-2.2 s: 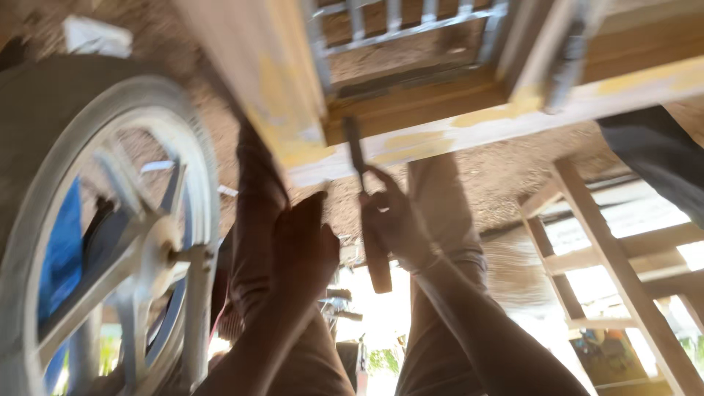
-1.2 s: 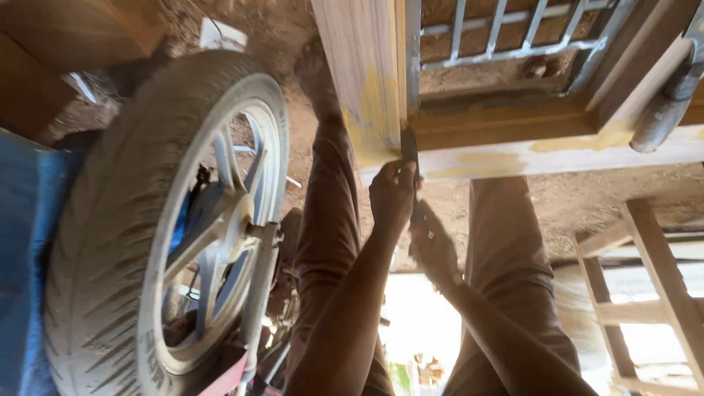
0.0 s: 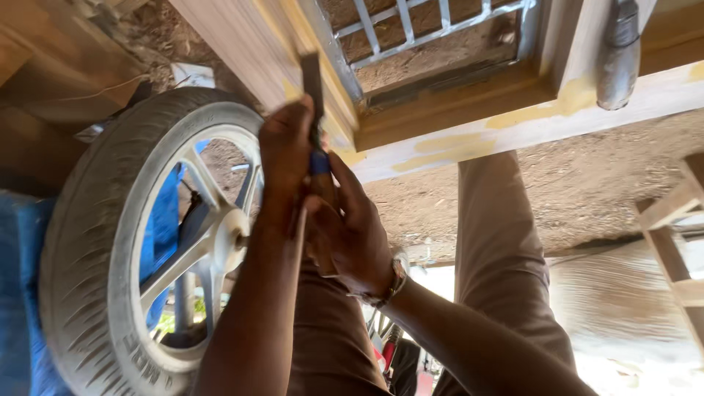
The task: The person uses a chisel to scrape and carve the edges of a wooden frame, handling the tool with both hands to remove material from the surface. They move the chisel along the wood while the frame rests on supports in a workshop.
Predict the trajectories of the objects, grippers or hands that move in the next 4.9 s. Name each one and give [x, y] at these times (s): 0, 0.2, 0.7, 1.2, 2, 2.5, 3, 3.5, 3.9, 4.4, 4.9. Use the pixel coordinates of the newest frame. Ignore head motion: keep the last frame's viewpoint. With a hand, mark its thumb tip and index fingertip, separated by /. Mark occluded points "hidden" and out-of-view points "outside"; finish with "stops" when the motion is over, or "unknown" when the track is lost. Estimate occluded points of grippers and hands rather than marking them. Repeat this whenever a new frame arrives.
narrow chisel with blue collar and wooden handle: [318, 156] [360, 198] [383, 187] [392, 169] [394, 168] [367, 175] [380, 184] [385, 178] [382, 173] [388, 196] [379, 181]
left hand: [314, 121]/[323, 130] [355, 157]/[361, 160] [374, 146]/[392, 158] [373, 139]/[395, 147] [375, 137]/[397, 147] [372, 136]/[389, 149] [376, 133]/[395, 151] [376, 148]/[396, 160] [377, 145]/[393, 156] [389, 145]/[400, 152] [380, 144]/[393, 158]
right hand: [319, 214]/[331, 168] [364, 240]/[366, 202] [389, 205]/[384, 187] [395, 185]/[387, 172] [398, 177]/[389, 167] [352, 191]/[353, 176] [391, 185]/[376, 179] [387, 193]/[379, 180] [377, 187]/[371, 177] [364, 200]/[359, 179] [365, 192]/[363, 180]

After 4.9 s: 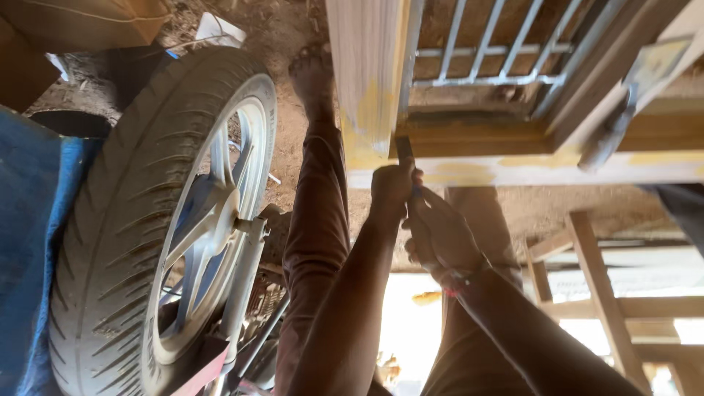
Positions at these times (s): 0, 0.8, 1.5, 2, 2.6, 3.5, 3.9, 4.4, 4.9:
narrow chisel with blue collar and wooden handle: [414, 192] [422, 188] [445, 194] [437, 193] [437, 194] [429, 204] [445, 197] [432, 200] [436, 194]
left hand: [410, 158]/[418, 173] [434, 162]/[424, 168] [446, 165]/[428, 178] [443, 155]/[429, 168] [439, 161]/[424, 177] [435, 158]/[406, 173] [445, 164]/[430, 179] [442, 156]/[425, 177] [444, 158]/[426, 173]
right hand: [422, 202]/[410, 189] [440, 211]/[411, 203] [469, 223]/[457, 192] [462, 211]/[448, 184] [463, 218]/[450, 188] [466, 217]/[447, 192] [474, 217]/[456, 191] [463, 213]/[444, 188] [464, 215]/[446, 190]

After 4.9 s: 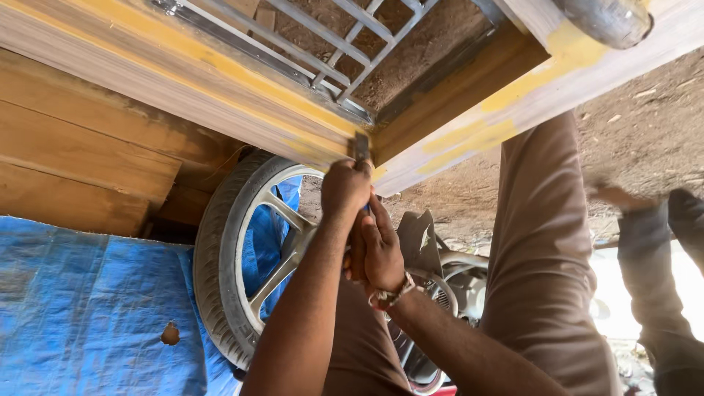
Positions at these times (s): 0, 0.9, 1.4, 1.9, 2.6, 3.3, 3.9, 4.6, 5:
narrow chisel with blue collar and wooden handle: [361, 205] [367, 209] [362, 200] [370, 200] [354, 200] [426, 203] [400, 169] [402, 150] [388, 146]
left hand: [370, 162]/[370, 181] [371, 158]/[365, 178] [369, 153]/[358, 151] [367, 157]/[356, 164] [359, 154]/[355, 169] [395, 159]/[352, 140] [389, 172]/[371, 144] [392, 161]/[365, 138] [390, 164]/[363, 141]
right hand: [369, 220]/[368, 196] [372, 218]/[368, 197] [371, 220]/[364, 199] [371, 213]/[362, 192] [363, 214]/[356, 196] [428, 243]/[417, 206] [424, 198]/[417, 163] [426, 158]/[440, 130] [399, 160]/[418, 138]

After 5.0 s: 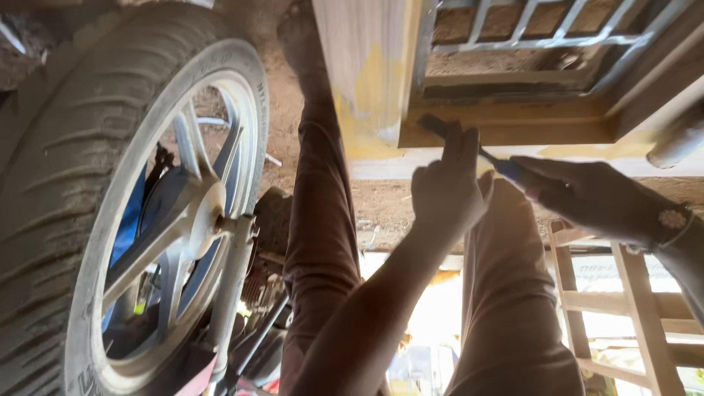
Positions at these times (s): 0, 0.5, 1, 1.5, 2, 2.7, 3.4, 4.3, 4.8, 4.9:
narrow chisel with blue collar and wooden handle: [497, 164] [462, 210] [438, 197] [432, 192] [444, 201] [552, 244] [551, 245] [439, 237] [412, 219] [409, 204]
left hand: [492, 186]/[471, 139] [481, 194]/[454, 157] [460, 186]/[443, 153] [458, 184]/[442, 154] [450, 185]/[449, 151] [502, 181]/[465, 124] [445, 196]/[434, 138] [434, 186]/[430, 191] [414, 155]/[422, 175] [413, 154]/[420, 174]
right hand: [527, 195]/[516, 171] [483, 247]/[465, 210] [438, 229]/[430, 196] [432, 220]/[426, 188] [451, 240]/[449, 205] [544, 292]/[560, 250] [540, 297]/[557, 253] [456, 286]/[446, 243] [424, 240]/[414, 216] [417, 240]/[410, 216]

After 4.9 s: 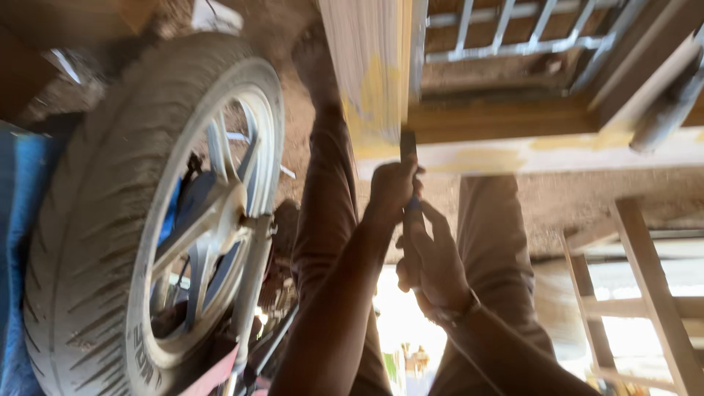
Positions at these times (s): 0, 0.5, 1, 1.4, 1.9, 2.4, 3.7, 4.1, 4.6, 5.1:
narrow chisel with blue collar and wooden handle: [412, 201] [436, 221] [534, 226] [546, 201] [513, 152] [531, 145] [524, 161] outside [428, 23] [428, 23]
wide-bladed chisel with gray handle: [689, 79] [689, 79] [689, 79] [689, 79] [689, 79] [689, 79] [689, 79] [681, 89] [558, 196] [661, 98]
left hand: [415, 159]/[423, 177] [438, 178]/[433, 177] [471, 174]/[458, 134] [559, 203]/[580, 167] [543, 151]/[583, 145] [545, 153]/[596, 148] [559, 158]/[571, 104] outside [622, 213]/[650, 178] outside
right hand: [419, 228]/[413, 210] [436, 250]/[443, 220] [536, 272]/[545, 238] [626, 235]/[655, 216] outside outside outside [690, 113]/outside [674, 190]/[664, 174] outside

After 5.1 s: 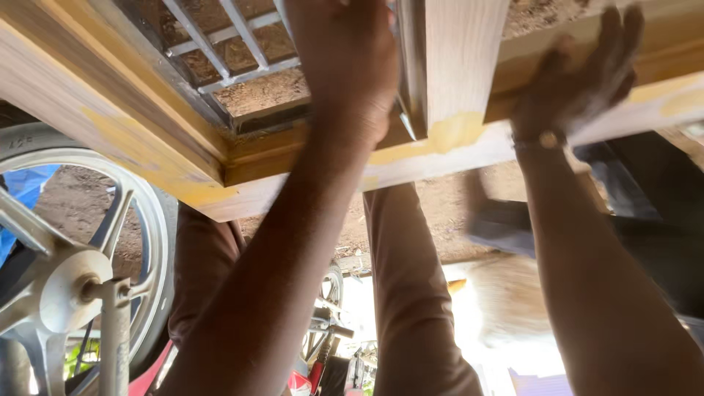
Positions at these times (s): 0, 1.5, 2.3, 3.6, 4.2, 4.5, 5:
wide-bladed chisel with gray handle: [385, 72] [429, 30] [426, 34] [396, 230] [409, 232] [409, 220] [416, 221]
left hand: outside/[381, 12] outside [410, 2]/outside [427, 299]/[414, 280] [391, 188]/[422, 203] [407, 186]/[433, 186] [405, 184]/[431, 179]
right hand: [574, 28]/[614, 5] [551, 25]/[567, 5] [549, 22]/outside [432, 249]/[423, 207] [414, 270]/[436, 239] [393, 260]/[419, 246] [396, 258]/[423, 242]

